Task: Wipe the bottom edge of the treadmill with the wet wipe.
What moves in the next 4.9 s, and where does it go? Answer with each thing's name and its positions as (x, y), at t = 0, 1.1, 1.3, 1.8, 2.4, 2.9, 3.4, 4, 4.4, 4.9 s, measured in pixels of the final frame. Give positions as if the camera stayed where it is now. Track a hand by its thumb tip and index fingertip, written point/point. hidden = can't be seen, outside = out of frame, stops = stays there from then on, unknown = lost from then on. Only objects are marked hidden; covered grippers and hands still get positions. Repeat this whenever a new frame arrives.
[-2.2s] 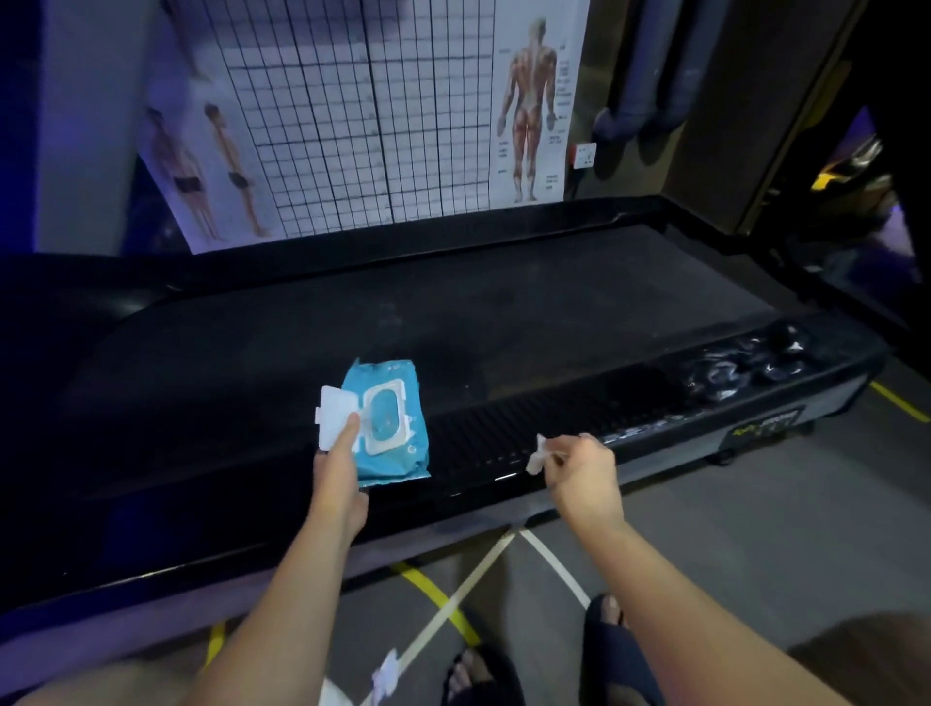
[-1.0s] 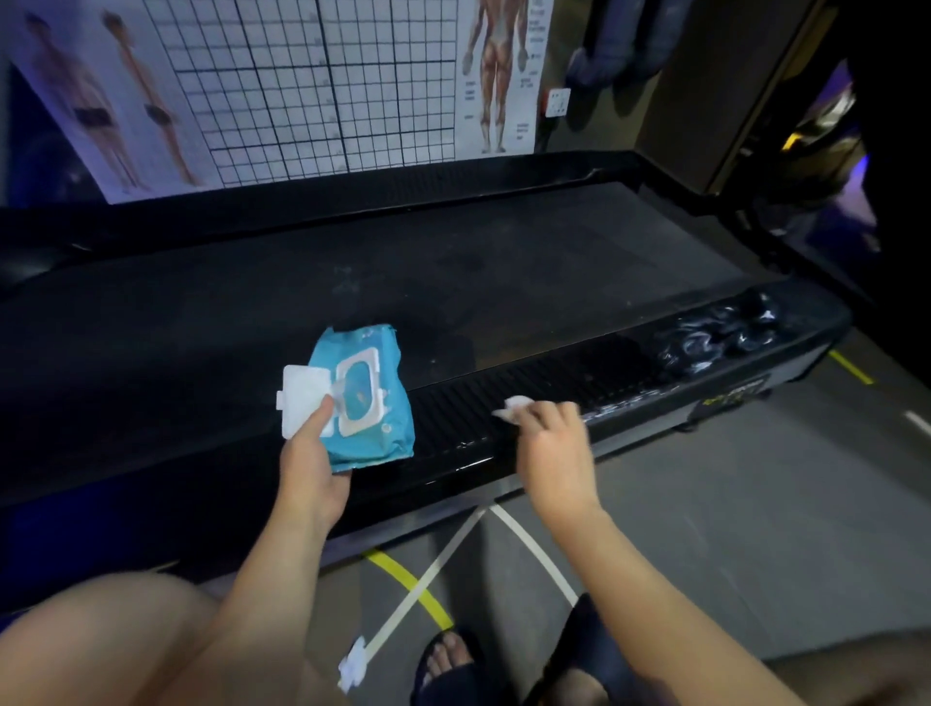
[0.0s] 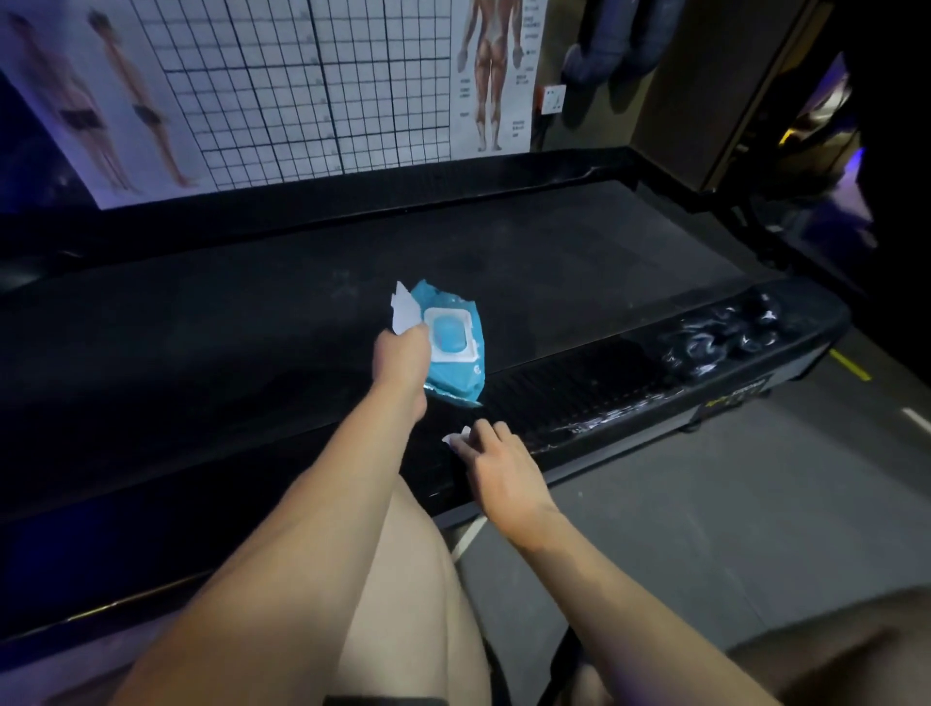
blue wet wipe pack with white lid: (447, 341) (444, 345) (444, 342) (447, 338) (448, 340) (451, 337) (452, 334) (458, 341) (480, 348) (468, 350)
small crumpled white wet wipe: (458, 438) (490, 432) (480, 436) (473, 447) (517, 424) (539, 415) (513, 419) (565, 402) (622, 386) (672, 394)
left hand: (425, 335)/(423, 331) (421, 343)/(417, 337) (421, 339)/(416, 335) (423, 335)/(419, 330) (424, 334)/(421, 328) (426, 331)/(425, 327) (429, 328)/(427, 320) (436, 331)/(434, 324) (458, 335)/(461, 327) (451, 335)/(448, 330)
right hand: (475, 486)/(453, 448) (511, 460)/(500, 443) (481, 480)/(480, 454) (474, 457)/(473, 456) (525, 436)/(524, 433) (550, 422)/(549, 421) (532, 439)/(518, 439) (583, 426)/(577, 417) (648, 411)/(631, 412) (703, 414)/(693, 419)

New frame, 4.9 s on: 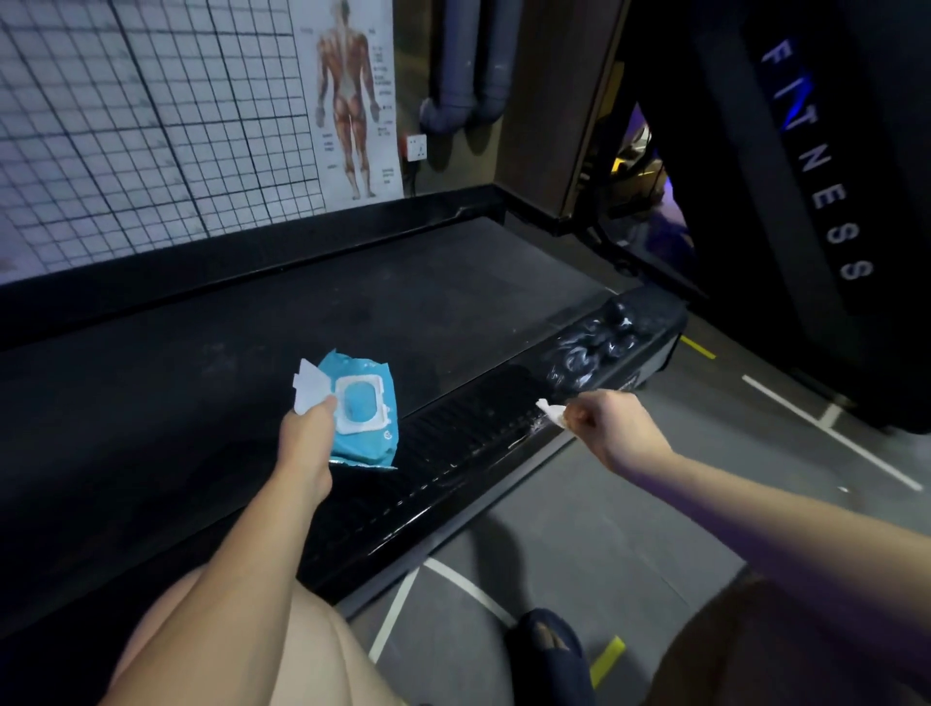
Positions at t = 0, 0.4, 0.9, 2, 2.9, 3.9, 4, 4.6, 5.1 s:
blue wet wipe pack with white lid: (358, 409) (352, 404) (386, 392) (468, 354) (461, 360) (482, 351) (486, 352) stops
small crumpled white wet wipe: (554, 413) (491, 431) (550, 394) (548, 392) (580, 384) (558, 354) (552, 375) (592, 345) (619, 349)
left hand: (336, 398)/(334, 393) (328, 394)/(325, 386) (366, 381)/(363, 375) (452, 348)/(449, 342) (447, 350)/(437, 352) (463, 340)/(457, 336) (466, 340)/(459, 337) (477, 345)/(468, 343) (473, 342)/(466, 340)
right hand: (583, 426)/(574, 433) (514, 453)/(500, 446) (565, 403)/(562, 404) (561, 412)/(555, 411) (602, 387)/(597, 394) (570, 357)/(569, 359) (566, 383)/(562, 382) (603, 349)/(598, 350) (631, 361)/(628, 361)

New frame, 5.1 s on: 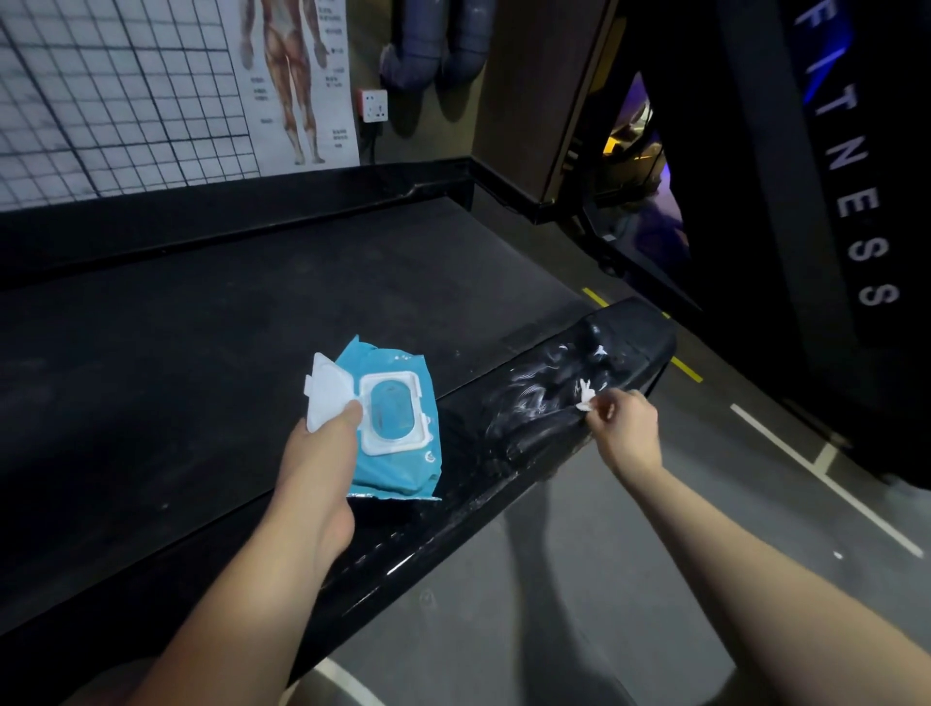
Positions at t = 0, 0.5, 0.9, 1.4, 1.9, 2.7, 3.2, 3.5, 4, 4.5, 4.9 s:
blue wet wipe pack with white lid: (390, 418) (409, 383) (421, 371) (429, 370) (442, 374) (472, 379) (471, 381) (477, 382) (465, 388) (412, 379) outside
small crumpled white wet wipe: (586, 396) (560, 391) (559, 390) (581, 376) (554, 389) (583, 353) (578, 343) (595, 341) (582, 341) (565, 382) (192, 618)
left hand: (362, 401)/(357, 393) (383, 364)/(379, 364) (400, 358)/(401, 356) (409, 359)/(414, 356) (424, 359)/(421, 358) (454, 361)/(452, 362) (454, 362)/(453, 365) (461, 363)/(457, 366) (447, 370)/(442, 373) (383, 371)/(383, 367) outside
right hand: (600, 414)/(596, 414) (591, 413)/(576, 414) (580, 391)/(573, 383) (606, 390)/(594, 391) (570, 394)/(562, 391) (592, 368)/(579, 373) (589, 352)/(584, 355) (613, 340)/(608, 340) (612, 361)/(593, 355) (579, 399)/(571, 375) (237, 614)/(225, 615)

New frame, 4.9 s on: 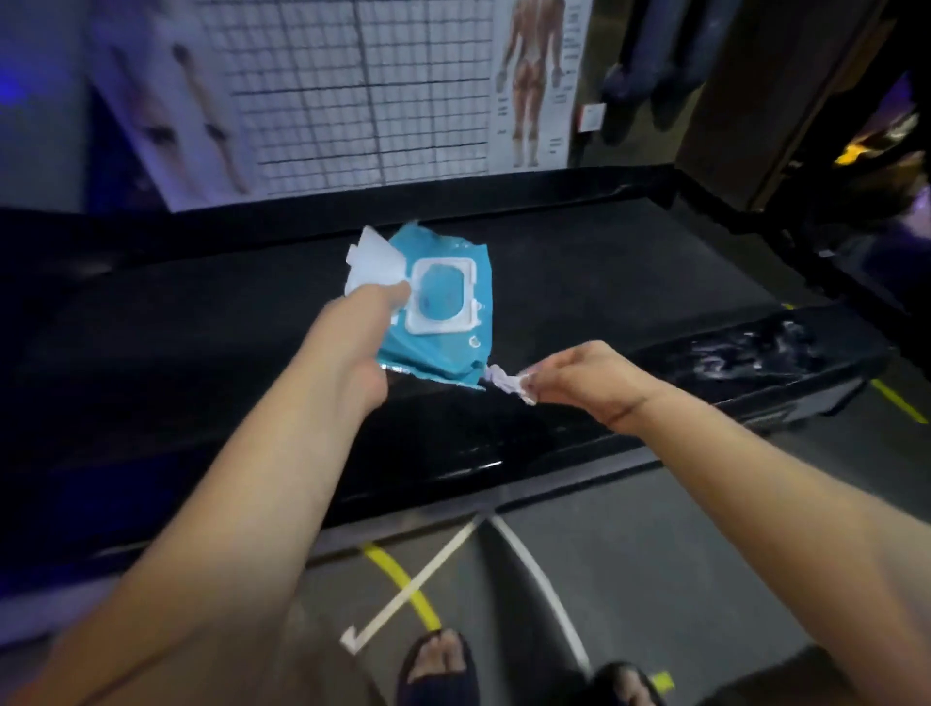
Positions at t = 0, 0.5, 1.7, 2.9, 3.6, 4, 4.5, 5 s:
blue wet wipe pack with white lid: (436, 303) (185, 357) (821, 466) (730, 404) (699, 362) (607, 323) (489, 316) (431, 302)
small crumpled white wet wipe: (511, 383) (178, 560) hidden hidden hidden hidden hidden hidden
white wet wipe sheet: hidden hidden hidden hidden (745, 358) (759, 327) (588, 399) (464, 425)
left hand: (413, 290)/(414, 286) (137, 345)/(146, 342) (803, 468)/(795, 407) (723, 401)/(717, 367) (681, 357)/(682, 331) (587, 321)/(580, 299) (473, 315)/(458, 304) (412, 306)/(405, 295)
right hand: (531, 389)/(526, 387) (201, 556)/(199, 542) (842, 509)/(861, 481) (750, 425)/(784, 435) (788, 355)/(786, 368) (806, 300)/(771, 319) (629, 361)/(627, 372) (481, 420)/(483, 399)

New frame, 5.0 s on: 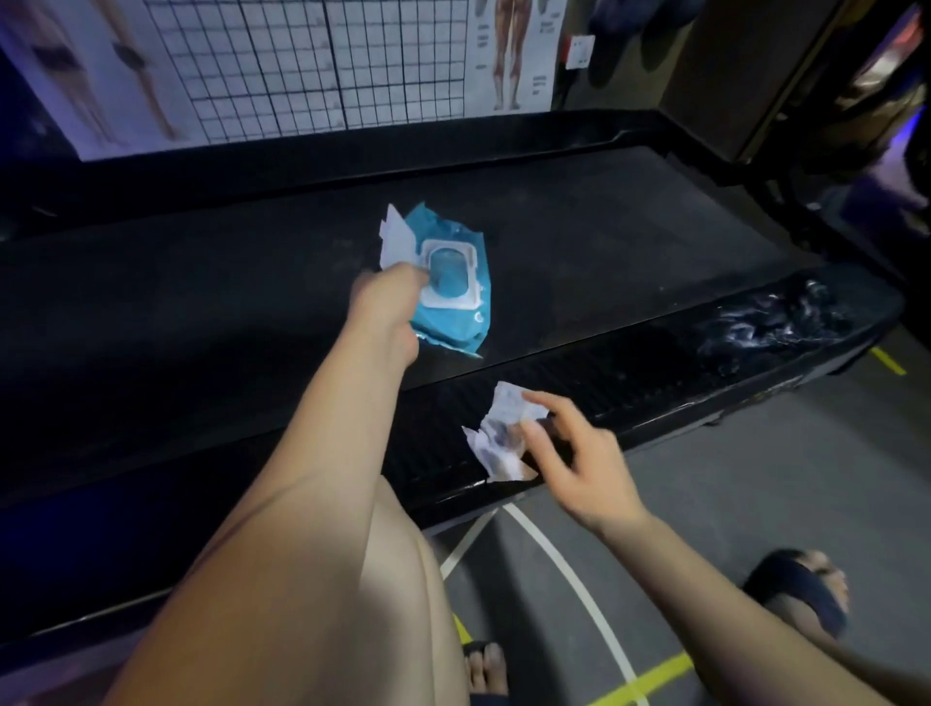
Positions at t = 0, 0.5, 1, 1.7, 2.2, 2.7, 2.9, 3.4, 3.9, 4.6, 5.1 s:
blue wet wipe pack with white lid: (447, 280) (487, 290) (495, 298) (510, 307) (508, 307) (512, 310) (509, 308) (519, 314) (530, 324) (619, 296) (610, 288)
white wet wipe sheet: (505, 432) (501, 391) (590, 415) (643, 393) (593, 425) (573, 401) (593, 425) (590, 366) (675, 386) (670, 421) (709, 353)
left hand: (426, 285)/(411, 270) (470, 290)/(453, 273) (476, 296)/(462, 275) (492, 301)/(478, 281) (490, 300)/(479, 281) (495, 302)/(482, 283) (492, 299)/(478, 279) (501, 305)/(494, 282) (517, 314)/(505, 289) (614, 299)/(604, 292) (598, 301)/(599, 287)
right hand: (527, 425)/(525, 399) (469, 392)/(509, 364) (567, 420)/(594, 388) (611, 394)/(649, 377) (577, 465)/(576, 417) (546, 415)/(551, 379) (566, 468)/(580, 412) (550, 365)/(579, 341) (675, 378)/(686, 355) (669, 436)/(655, 388) (703, 355)/(695, 326)

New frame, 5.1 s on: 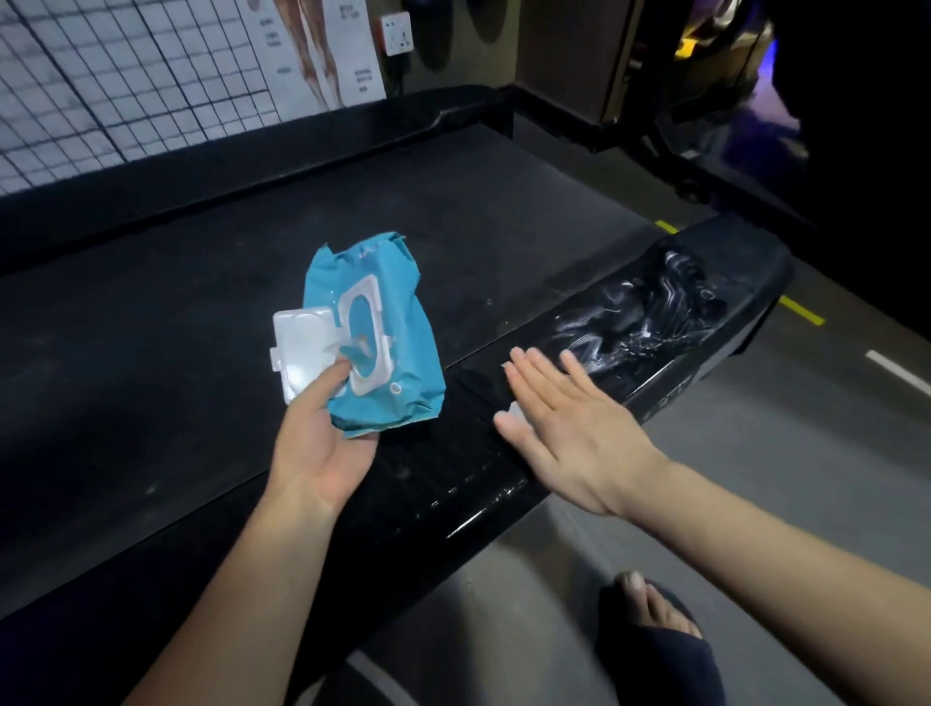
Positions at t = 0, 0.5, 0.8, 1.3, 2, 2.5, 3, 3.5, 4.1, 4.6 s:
blue wet wipe pack with white lid: (371, 336) (383, 337) (394, 307) (398, 308) (405, 308) (412, 308) (450, 313) (459, 289) stops
white wet wipe sheet: (525, 403) (500, 392) (521, 416) (508, 350) (535, 354) (567, 367) (587, 364) (555, 319) (622, 351) (596, 309)
left hand: (352, 363)/(356, 338) (370, 344)/(378, 327) (383, 319)/(387, 304) (387, 323)/(393, 305) (394, 323)/(395, 306) (397, 325)/(400, 307) (429, 320)/(433, 305) (444, 304)/(451, 287) stops
right hand: (504, 417)/(511, 360) (468, 396)/(492, 345) (501, 429)/(504, 371) (486, 357)/(495, 319) (520, 353)/(516, 316) (557, 375)/(554, 329) (580, 375)/(578, 327) (545, 319)/(553, 287) (593, 362)/(609, 322) (562, 314)/(582, 285)

